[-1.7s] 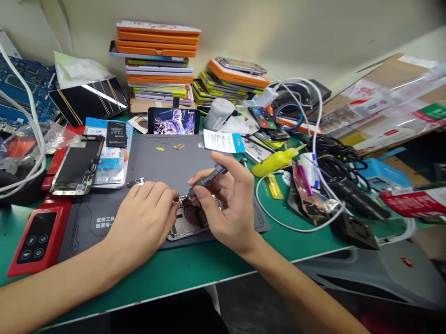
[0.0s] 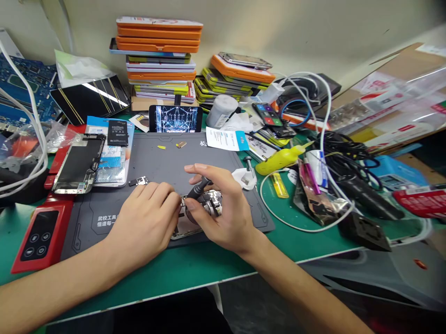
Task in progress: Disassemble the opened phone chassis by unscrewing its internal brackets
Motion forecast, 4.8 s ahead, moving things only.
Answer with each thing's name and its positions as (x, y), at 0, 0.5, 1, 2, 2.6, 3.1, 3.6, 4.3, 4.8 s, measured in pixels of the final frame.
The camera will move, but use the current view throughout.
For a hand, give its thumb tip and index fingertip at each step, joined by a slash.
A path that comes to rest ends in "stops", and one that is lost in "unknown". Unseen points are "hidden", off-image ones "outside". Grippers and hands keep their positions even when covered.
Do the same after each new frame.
gray precision screwdriver: (197, 190) (203, 191) (227, 180) (253, 144) (232, 168) (231, 172) (230, 173) (232, 169) (238, 162)
left hand: (175, 204)/(173, 209) (182, 209)/(180, 210) (178, 208)/(177, 212) (179, 200)/(176, 201) (185, 207)/(184, 211) (182, 203)/(182, 209) (177, 190)/(177, 195) (165, 158)/(165, 168) (163, 152)/(161, 155)
right hand: (190, 202)/(196, 170) (203, 196)/(208, 166) (226, 184)/(241, 155) (243, 153)/(235, 142) (215, 172)/(218, 176) (214, 172)/(218, 179) (214, 177)/(215, 179) (222, 173)/(225, 177) (232, 164)/(234, 169)

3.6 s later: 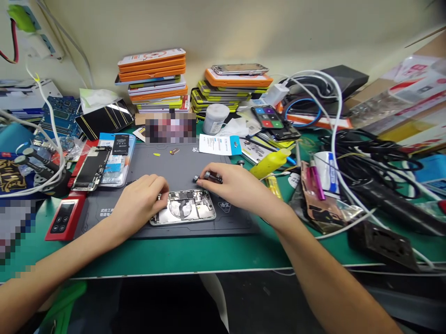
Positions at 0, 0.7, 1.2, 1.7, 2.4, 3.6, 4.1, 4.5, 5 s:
gray precision screwdriver: (214, 177) (217, 174) (224, 167) (219, 172) (226, 159) (235, 166) hidden hidden hidden
gray precision screwdriver: hidden hidden hidden hidden hidden hidden (239, 165) (228, 148) (216, 157)
left hand: (162, 191)/(163, 195) (154, 165)/(156, 173) (156, 160)/(156, 162) (158, 162)/(162, 165) (159, 178)/(160, 177) (171, 225)/(166, 193) (171, 226)/(167, 193) (171, 227)/(167, 190) (174, 239)/(166, 199)
right hand: (199, 180)/(201, 183) (208, 177)/(212, 181) (218, 169)/(221, 173) (212, 173)/(215, 177) (221, 159)/(219, 147) (236, 168)/(238, 174) (236, 166)/(241, 165) (224, 154)/(227, 125) (210, 163)/(225, 130)

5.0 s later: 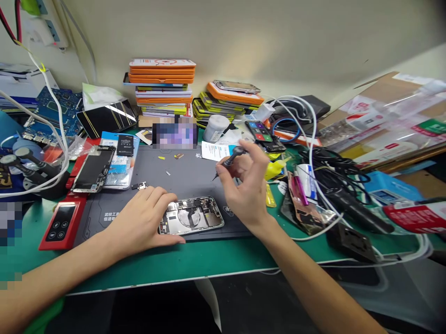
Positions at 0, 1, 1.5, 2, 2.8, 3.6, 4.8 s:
gray precision screwdriver: (229, 161) (179, 188) (178, 188) (178, 193) (171, 200) (182, 192) (177, 200)
left hand: (186, 243)/(176, 203) (164, 200)/(162, 205) (164, 200)/(162, 204) (165, 201)/(163, 204) (165, 201)/(163, 205) (165, 204)/(164, 207) (161, 202)/(162, 205)
right hand: (223, 167)/(239, 137) (175, 198)/(176, 172) (174, 199)/(173, 173) (172, 202)/(174, 179) (178, 205)/(164, 183) (181, 200)/(186, 173) (186, 209)/(173, 187)

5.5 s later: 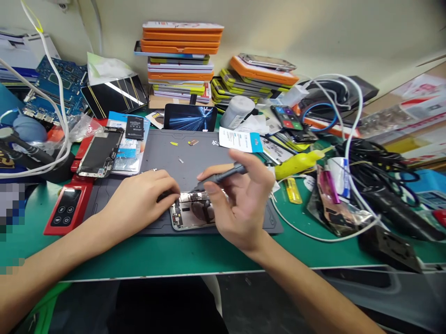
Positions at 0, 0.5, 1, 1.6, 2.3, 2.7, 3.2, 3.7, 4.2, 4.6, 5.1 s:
gray precision screwdriver: (220, 176) (198, 202) (186, 205) (212, 158) (220, 160) (216, 162) (233, 141) (242, 135) (209, 171) (207, 173) (202, 173)
left hand: (176, 194)/(175, 198) (172, 184)/(172, 187) (170, 187)/(168, 192) (174, 170)/(169, 174) (187, 156)/(192, 160) (188, 151)/(186, 154) (178, 179)/(177, 177) (178, 188)/(177, 190) (180, 190)/(175, 194) stops
right hand: (206, 186)/(225, 154) (184, 203)/(188, 199) (188, 203)/(185, 205) (204, 159)/(197, 158) (208, 163)/(201, 161) (202, 164)/(199, 163) (219, 147)/(212, 130) (225, 145)/(228, 119) (197, 181)/(209, 146) (198, 181)/(202, 152) (193, 182)/(194, 157)

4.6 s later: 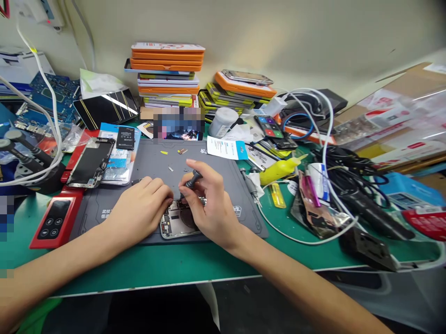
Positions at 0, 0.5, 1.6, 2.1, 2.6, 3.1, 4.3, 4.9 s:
gray precision screwdriver: (190, 184) (186, 184) (184, 190) (183, 188) (193, 182) (213, 160) (204, 186) (204, 190)
right hand: (185, 190)/(187, 163) (180, 191)/(180, 168) (177, 196)/(180, 177) (192, 195)/(179, 168) (188, 191)/(194, 162) (209, 165)/(202, 151) (251, 171)/(248, 178) (222, 189)/(213, 187)

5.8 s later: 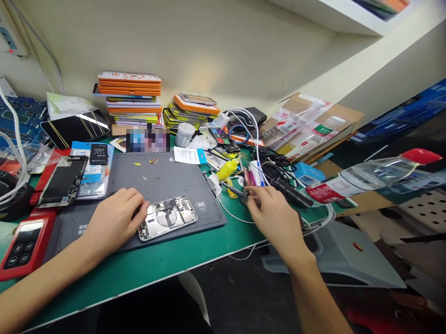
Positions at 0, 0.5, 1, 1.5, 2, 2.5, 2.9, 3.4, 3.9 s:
gray precision screwdriver: hidden hidden hidden hidden (222, 153) (191, 173) (209, 177) (202, 153) (199, 169)
white paper scrap: (215, 184) (215, 184) (215, 184) (215, 184) (215, 184) (203, 184) (198, 184) (190, 153) (178, 165)
right hand: (250, 195)/(245, 192) (209, 176)/(214, 177) (211, 171)/(215, 170) (211, 167)/(215, 166) (217, 150)/(215, 151) (188, 174)/(188, 156) (206, 177)/(202, 169) (195, 154)/(194, 147) (198, 170)/(198, 152)

